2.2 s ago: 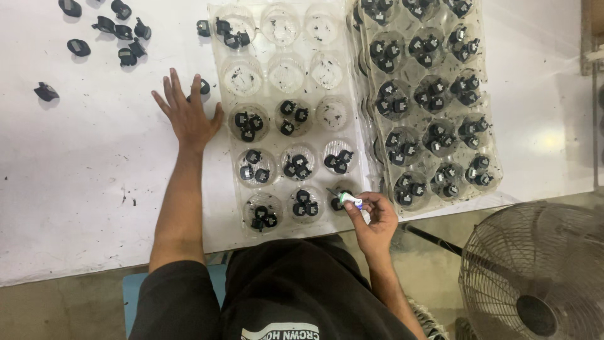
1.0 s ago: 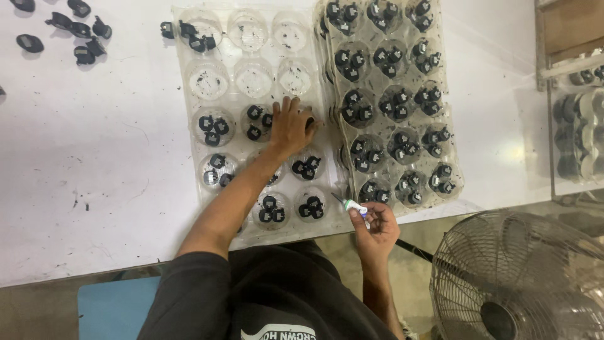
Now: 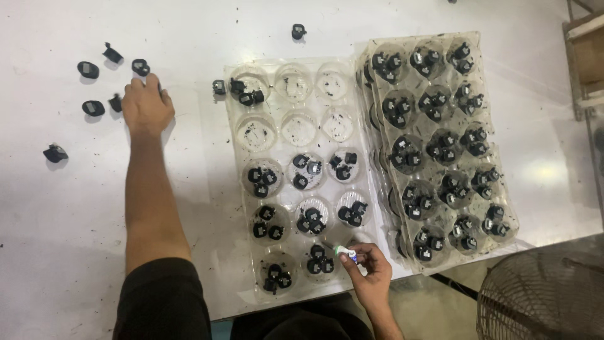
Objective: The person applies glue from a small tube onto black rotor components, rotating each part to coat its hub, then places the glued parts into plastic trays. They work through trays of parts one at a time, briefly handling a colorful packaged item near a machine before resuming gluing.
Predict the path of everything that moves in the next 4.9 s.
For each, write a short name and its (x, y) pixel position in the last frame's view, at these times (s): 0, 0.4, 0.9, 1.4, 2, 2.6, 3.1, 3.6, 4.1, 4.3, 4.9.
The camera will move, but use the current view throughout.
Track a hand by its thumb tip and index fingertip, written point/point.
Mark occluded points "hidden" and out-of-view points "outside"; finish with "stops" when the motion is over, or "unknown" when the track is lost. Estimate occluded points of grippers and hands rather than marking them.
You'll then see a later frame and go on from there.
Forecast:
small glue tube: (345, 252) (350, 257) (384, 247) (416, 225) (375, 219) (319, 219) (309, 228) (311, 231) (327, 241) (339, 239) (345, 234)
pair of black rotor parts: (141, 98) (135, 90) (326, 116) (343, 128) stops
bunch of black rotor parts: (104, 106) (104, 106) (104, 106) (104, 106) (104, 106) (104, 106) (72, 106) (86, 119) (129, 150) (176, 125) (249, 130)
black rotor part: hidden hidden (144, 140) (144, 140) (141, 138) (141, 129) hidden hidden hidden hidden (215, 131)
black rotor part: hidden (164, 120) (158, 119) (158, 119) (158, 119) (148, 130) hidden hidden hidden hidden hidden
left hand: (165, 91)/(155, 86) (141, 82)/(136, 80) (329, 117)/(324, 112) (314, 165)/(314, 151) (172, 153)/(134, 133) (152, 128)/(139, 124) (125, 116)/(103, 105) (130, 127)/(114, 123) (130, 135)/(137, 139) (188, 120)/(193, 123) (219, 137)/(214, 110)
right hand: (343, 257)/(351, 251) (347, 261)/(355, 254) (381, 253)/(390, 245) (416, 231)/(423, 223) (375, 224)/(380, 216) (319, 226)/(325, 215) (307, 233)/(312, 225) (311, 238)/(314, 228) (327, 247)/(331, 237) (337, 245)/(342, 235) (343, 240)/(348, 231)

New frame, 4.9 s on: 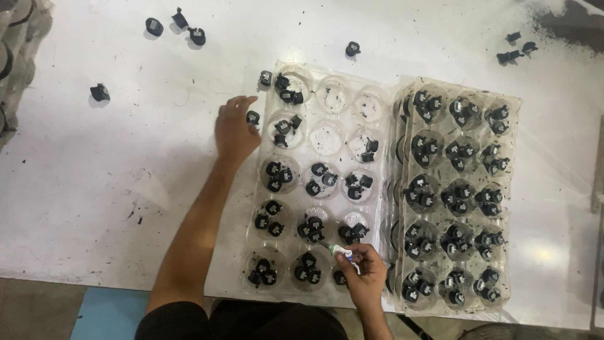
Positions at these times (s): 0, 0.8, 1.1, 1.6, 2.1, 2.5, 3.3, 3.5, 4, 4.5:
small glue tube: (343, 252) (333, 246) (331, 246) (331, 247) (346, 251) (337, 248) (317, 244) (317, 245) (319, 249) (318, 254)
black rotor part: (252, 118) (301, 136) (334, 131) stops
bunch of three black rotor parts: (176, 27) (176, 27) (176, 27) (176, 27) (176, 27) (176, 27) (187, 23) (192, 42) (191, 90) (191, 99)
left hand: (251, 124)/(255, 98) (300, 143)/(302, 131) (327, 139)/(320, 114) (288, 142)/(275, 130) (282, 128)/(283, 114) (277, 133)/(283, 116) (205, 32)/(195, 22) (205, 45)/(196, 39) (210, 94)/(184, 74) (112, 97)/(98, 83)
right hand: (339, 257)/(347, 250) (329, 250)/(337, 243) (327, 250)/(336, 243) (326, 251)/(335, 244) (340, 254)/(352, 248) (332, 251)/(343, 245) (315, 248)/(323, 244) (315, 249)/(322, 244) (316, 255)/(325, 248) (316, 260)/(324, 252)

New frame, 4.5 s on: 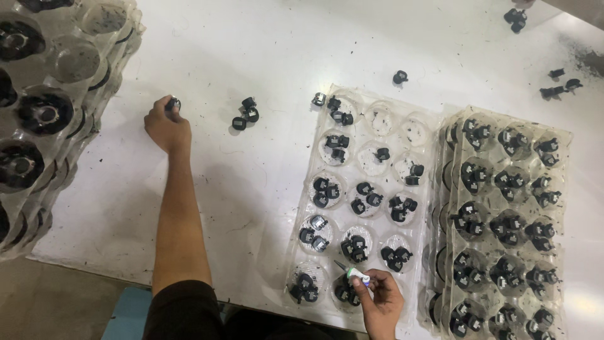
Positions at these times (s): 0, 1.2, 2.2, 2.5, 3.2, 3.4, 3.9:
small glue tube: (359, 276) (353, 253) (354, 263) (365, 276) (398, 291) (396, 297) (402, 288)
bunch of three black rotor parts: (246, 114) (246, 114) (252, 112) (252, 120) (372, 163) (367, 159) (364, 157)
black rotor part: (173, 106) (208, 68) outside outside hidden hidden hidden
left hand: (176, 109)/(167, 97) (207, 93)/(184, 78) (266, 122)/(252, 97) (263, 121)/(250, 114) (373, 170)/(368, 156) (369, 169)/(362, 149) (300, 111)/(305, 107)
right hand: (356, 282)/(365, 275) (350, 261)/(360, 254) (352, 270)/(361, 263) (361, 281)/(371, 275) (397, 297)/(405, 292) (395, 301)/(402, 296) (402, 294)/(408, 287)

